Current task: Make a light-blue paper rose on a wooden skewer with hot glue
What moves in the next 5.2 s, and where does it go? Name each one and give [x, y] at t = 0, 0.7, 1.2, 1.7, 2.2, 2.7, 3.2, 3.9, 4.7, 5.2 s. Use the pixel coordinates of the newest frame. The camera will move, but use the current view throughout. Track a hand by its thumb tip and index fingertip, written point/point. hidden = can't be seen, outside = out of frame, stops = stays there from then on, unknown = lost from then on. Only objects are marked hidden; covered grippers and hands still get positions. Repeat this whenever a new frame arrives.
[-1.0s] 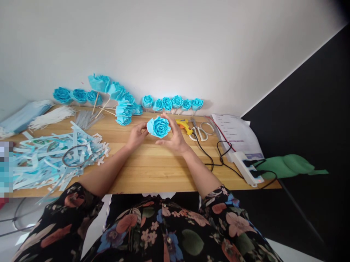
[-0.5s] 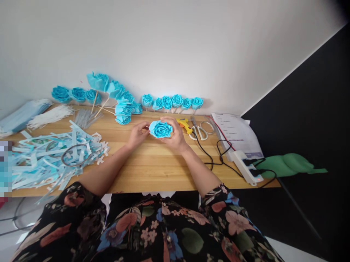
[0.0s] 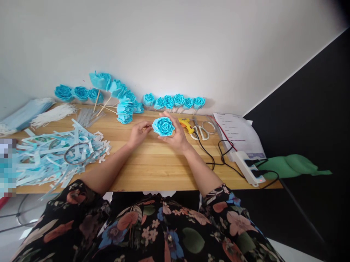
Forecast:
light-blue paper rose on a skewer: [163, 127] [165, 120] [148, 123] [133, 125] [118, 128] stops
light-blue paper rose on a skewer: [100, 81] [100, 81] [100, 81] [100, 81] [100, 81] [92, 75] [92, 66] [170, 118] [168, 121] [169, 122]
left hand: [153, 127]/[154, 126] [148, 120]/[151, 121] unknown
right hand: [157, 138]/[161, 114] [161, 129]/[162, 120] [162, 131]/[159, 124] [162, 132]/[159, 127] [161, 132]/[158, 128] [162, 132]/[158, 128] [162, 131]/[159, 125] [169, 133]/[177, 100] [167, 131]/[177, 100] [168, 125]/[176, 102]

